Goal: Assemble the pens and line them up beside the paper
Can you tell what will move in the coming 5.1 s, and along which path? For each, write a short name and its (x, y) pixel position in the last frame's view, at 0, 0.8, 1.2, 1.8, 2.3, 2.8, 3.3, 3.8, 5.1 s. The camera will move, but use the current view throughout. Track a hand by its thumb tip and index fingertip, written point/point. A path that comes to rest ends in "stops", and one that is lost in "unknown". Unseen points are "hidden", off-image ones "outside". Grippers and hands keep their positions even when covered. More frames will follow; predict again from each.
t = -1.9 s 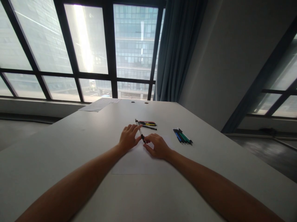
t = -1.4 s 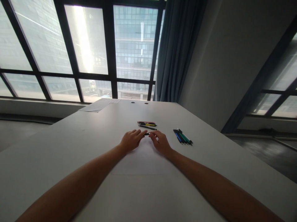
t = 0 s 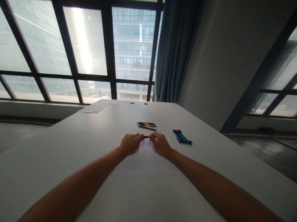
white pen with black grip: (144, 137) (143, 137) (141, 136) (141, 137) (141, 137) (141, 138) (133, 138) (126, 138) (128, 138)
thin ink refill: hidden hidden (149, 134) (147, 135) (147, 136) (148, 136) (145, 136) (142, 135) (146, 139)
right hand: (148, 137)/(148, 137) (149, 137)/(148, 135) (154, 133)/(153, 132) (157, 130)/(155, 130) (159, 133)/(156, 131) (156, 134)/(152, 131) (149, 138)/(148, 139) (154, 134)/(153, 134) (158, 135)/(154, 134)

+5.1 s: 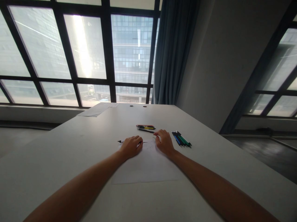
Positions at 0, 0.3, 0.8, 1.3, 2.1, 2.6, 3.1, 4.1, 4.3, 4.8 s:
white pen with black grip: (128, 142) (128, 142) (126, 141) (127, 139) (133, 139) (137, 141) (131, 138) (137, 134) (138, 136) (141, 138)
thin ink refill: (145, 142) (145, 143) (149, 137) (149, 138) (150, 139) (150, 139) (148, 137) (143, 132) (144, 134) (146, 137)
left hand: (142, 143)/(142, 144) (143, 143)/(142, 144) (140, 140)/(140, 140) (139, 140)/(140, 138) (134, 143)/(143, 136) (133, 138)/(138, 135) (135, 137)/(138, 136) (136, 137)/(142, 132) (136, 139)/(143, 134) (135, 143)/(144, 136)
right hand: (158, 138)/(154, 136) (149, 144)/(146, 144) (157, 137)/(155, 137) (156, 139)/(156, 141) (158, 137)/(156, 136) (157, 137)/(156, 136) (155, 137)/(154, 138) (156, 137)/(154, 135) (155, 138)/(153, 139) (153, 135)/(151, 137)

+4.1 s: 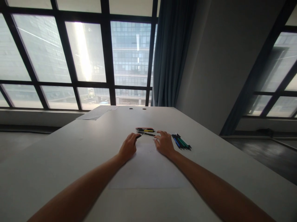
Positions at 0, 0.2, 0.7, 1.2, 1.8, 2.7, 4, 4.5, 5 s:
white pen with black grip: (137, 138) (138, 139) (141, 141) (141, 142) (142, 142) stops
thin ink refill: (142, 134) (143, 137) (146, 140) hidden hidden hidden hidden hidden hidden
left hand: (135, 140)/(141, 135) (135, 142)/(142, 137) (135, 146)/(144, 139) (135, 147)/(145, 140) (136, 148)/(146, 140) stops
right hand: (155, 140)/(153, 138) (155, 140)/(153, 141) (152, 138)/(151, 140) (151, 139)/(150, 141) (149, 140)/(148, 143) (154, 138)/(154, 137) (150, 142)/(148, 142) stops

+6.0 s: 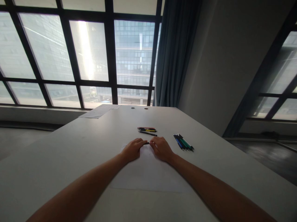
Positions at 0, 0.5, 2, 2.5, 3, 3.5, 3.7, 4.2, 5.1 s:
white pen with black grip: (147, 143) (147, 143) (154, 146) (157, 145) (164, 133) (164, 139) (163, 138) (163, 145) (155, 139)
left hand: (139, 148)/(149, 142) (141, 147)/(149, 142) (141, 146)/(142, 146) (141, 146)/(142, 146) (141, 145)/(142, 147) (141, 145)/(142, 146) (141, 145)/(142, 146) (143, 145)/(143, 144) (145, 148)/(153, 143)
right hand: (150, 143)/(150, 144) (150, 142)/(150, 145) (144, 155)/(152, 151) (145, 154)/(152, 151) (160, 128)/(158, 134) (153, 145)/(154, 146) (154, 144)/(156, 146) (156, 139)/(154, 137) (160, 130)/(159, 128)

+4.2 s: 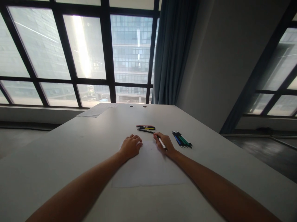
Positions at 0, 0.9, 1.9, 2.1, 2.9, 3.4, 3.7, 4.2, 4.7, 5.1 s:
white pen with black grip: (161, 142) (154, 137) (185, 137) (184, 135) (187, 140) stops
black pen: (146, 131) (146, 131) (146, 131) (146, 131) (146, 129) (135, 132) (140, 134) (145, 139) stops
left hand: (142, 143)/(142, 142) (144, 146)/(152, 141) (142, 146)/(145, 145) (142, 149)/(145, 149) (144, 144)/(144, 145) (137, 133)/(139, 134) (140, 137)/(141, 135) (142, 141)/(142, 137) (140, 137)/(140, 140) (140, 137)/(141, 137)
right hand: (155, 137)/(153, 135) (159, 127)/(158, 126) (184, 133)/(182, 133) (179, 130)/(178, 129) (153, 136)/(150, 134) (148, 138)/(148, 136) (153, 135)/(153, 130) (152, 137)/(151, 136) (154, 133)/(157, 142) (152, 135)/(152, 139)

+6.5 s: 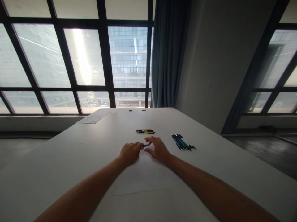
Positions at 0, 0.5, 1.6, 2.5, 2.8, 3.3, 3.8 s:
right hand: (144, 147)/(145, 144) (147, 144)/(147, 145) (149, 144)/(148, 144) (151, 143)/(150, 143) (152, 142)/(151, 141) (154, 141)/(151, 140) (161, 141)/(157, 140)

